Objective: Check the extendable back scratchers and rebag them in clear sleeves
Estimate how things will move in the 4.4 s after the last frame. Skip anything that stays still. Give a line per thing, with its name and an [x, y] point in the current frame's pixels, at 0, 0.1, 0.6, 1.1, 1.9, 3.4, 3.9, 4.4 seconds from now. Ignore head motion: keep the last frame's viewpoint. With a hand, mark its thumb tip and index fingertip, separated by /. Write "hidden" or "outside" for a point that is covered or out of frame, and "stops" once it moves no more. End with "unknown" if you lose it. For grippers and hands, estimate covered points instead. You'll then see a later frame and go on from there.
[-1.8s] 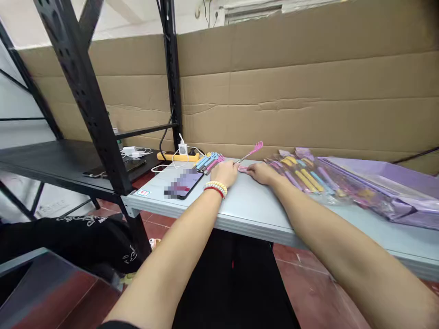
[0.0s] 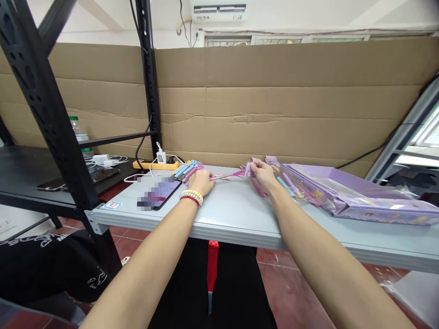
pink extendable back scratcher: [222, 177] [221, 177] [219, 165] [229, 163] [235, 172] [238, 173] [244, 173] [242, 172]
small purple label card: [248, 169] [245, 171] [241, 189] stops
left hand: [214, 182]/[212, 180] [215, 181]/[214, 180] [211, 175]/[211, 175] [224, 174]/[221, 177] [218, 181]/[216, 181] [222, 180]/[218, 182] [233, 179]/[223, 181] [230, 179]/[221, 182]
right hand: [247, 163]/[251, 166] [242, 165]/[247, 169] [240, 180]/[239, 179] [232, 144]/[233, 156] [239, 154]/[246, 167] [242, 159]/[247, 170] [244, 157]/[253, 168] [238, 160]/[249, 169]

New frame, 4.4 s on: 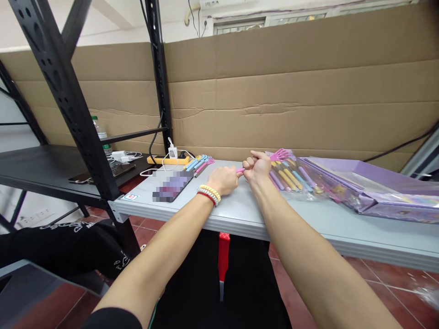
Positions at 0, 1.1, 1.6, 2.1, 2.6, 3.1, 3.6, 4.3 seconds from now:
pink extendable back scratcher: [255, 165] [237, 162] [235, 163] [231, 162] [228, 163] [231, 168] [229, 165] [229, 160]
left hand: [242, 173]/[233, 176] [231, 166]/[231, 171] [228, 169]/[219, 174] [226, 168]/[219, 170] [224, 169]/[223, 171] [226, 175]/[224, 175] [228, 170]/[224, 173] [225, 167]/[225, 169]
right hand: [250, 153]/[262, 162] [236, 151]/[246, 160] [253, 145]/[256, 156] [239, 148]/[242, 158] [254, 172]/[251, 171] [258, 174]/[260, 176] [256, 172]/[260, 174] [355, 179]/[374, 179]

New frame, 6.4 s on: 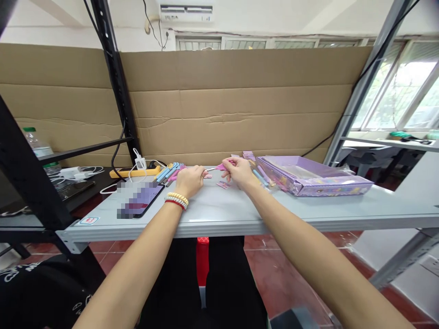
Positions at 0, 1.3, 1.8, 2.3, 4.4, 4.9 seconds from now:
pink extendable back scratcher: [207, 169] [203, 170] [264, 160] [234, 161] [200, 175] [200, 174]
left hand: [203, 171]/[201, 174] [199, 171]/[197, 174] [189, 167]/[190, 169] [205, 169]/[203, 172] [199, 178]/[198, 177] [200, 177]/[198, 177]

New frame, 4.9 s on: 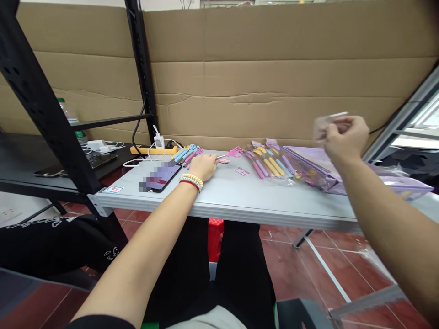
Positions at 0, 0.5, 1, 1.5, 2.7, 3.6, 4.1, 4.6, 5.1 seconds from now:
pink extendable back scratcher: [219, 158] [219, 155] [217, 157] [216, 154] [222, 154] [222, 154] [223, 153] [233, 153] [239, 144]
clear plastic sleeve: [325, 128] [246, 139] [244, 140] [242, 141] [249, 141] [240, 143] [241, 143] [255, 137] [252, 130]
left hand: [218, 161]/[215, 160] [216, 160]/[213, 161] [214, 161]/[211, 161] [213, 158]/[211, 159] [219, 160]/[217, 158] [219, 159]/[218, 157] [222, 160]/[221, 157] [221, 167]/[215, 171] [224, 164]/[219, 166]
right hand: [328, 130]/[331, 123] [241, 142]/[248, 143] [245, 140]/[238, 141] [236, 144]/[233, 142] [253, 138]/[247, 140] [250, 135]/[240, 140] [237, 140]/[234, 145] [251, 133]/[248, 137] [235, 140]/[234, 144]

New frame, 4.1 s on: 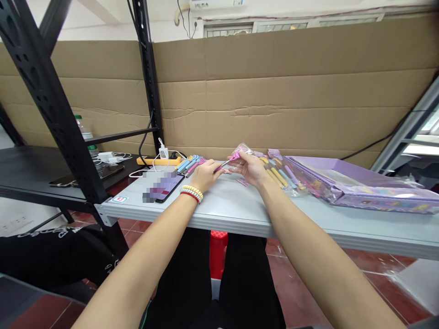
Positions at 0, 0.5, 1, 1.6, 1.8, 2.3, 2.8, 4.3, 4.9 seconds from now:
pink extendable back scratcher: [224, 164] [234, 164] [240, 155] [242, 155] [240, 157] [235, 150] [233, 155] [207, 163] [213, 155]
clear plastic sleeve: [241, 154] [256, 148] [252, 141] [253, 143] [248, 147] [237, 144] [235, 151] [204, 159] [211, 149]
left hand: [224, 170]/[222, 167] [223, 177]/[217, 181] [226, 175]/[221, 176] [221, 176]/[224, 162] [224, 178]/[223, 163] [224, 177]/[223, 172] [221, 175]/[220, 176] [221, 165]/[215, 169] [226, 177]/[224, 164]
right hand: [237, 151]/[235, 156] [251, 144]/[248, 148] [235, 151]/[235, 155] [228, 160]/[226, 164] [227, 160]/[226, 164] [219, 174]/[220, 174] [219, 173]/[220, 181] [217, 178]/[222, 179] [218, 180]/[227, 179]

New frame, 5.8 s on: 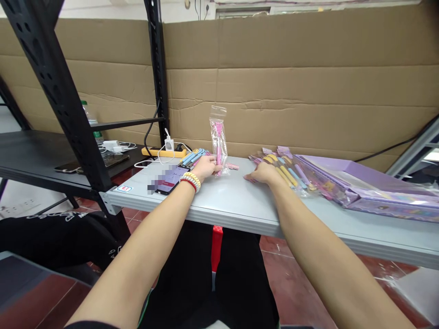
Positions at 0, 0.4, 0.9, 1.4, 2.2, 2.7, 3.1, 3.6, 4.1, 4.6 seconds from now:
pink extendable back scratcher: [219, 146] [229, 150] [232, 155] [233, 155] [232, 159] [235, 160] [235, 160] [239, 164] [239, 162] [234, 160]
small purple label card: hidden [248, 175] [246, 159] [250, 150] [266, 147] [264, 149] [262, 149] [267, 153] [270, 149] [269, 153]
clear plastic sleeve: [219, 141] [234, 143] [237, 150] [242, 149] [239, 153] [241, 157] [242, 157] [244, 161] [245, 161] [242, 158]
left hand: [226, 169]/[222, 165] [223, 174]/[227, 167] [220, 170]/[224, 163] [218, 170]/[224, 162] [216, 169]/[222, 164] [217, 169]/[223, 164] [216, 168]/[223, 163] [217, 169]/[226, 164] [217, 169]/[225, 164] [213, 168]/[220, 162]

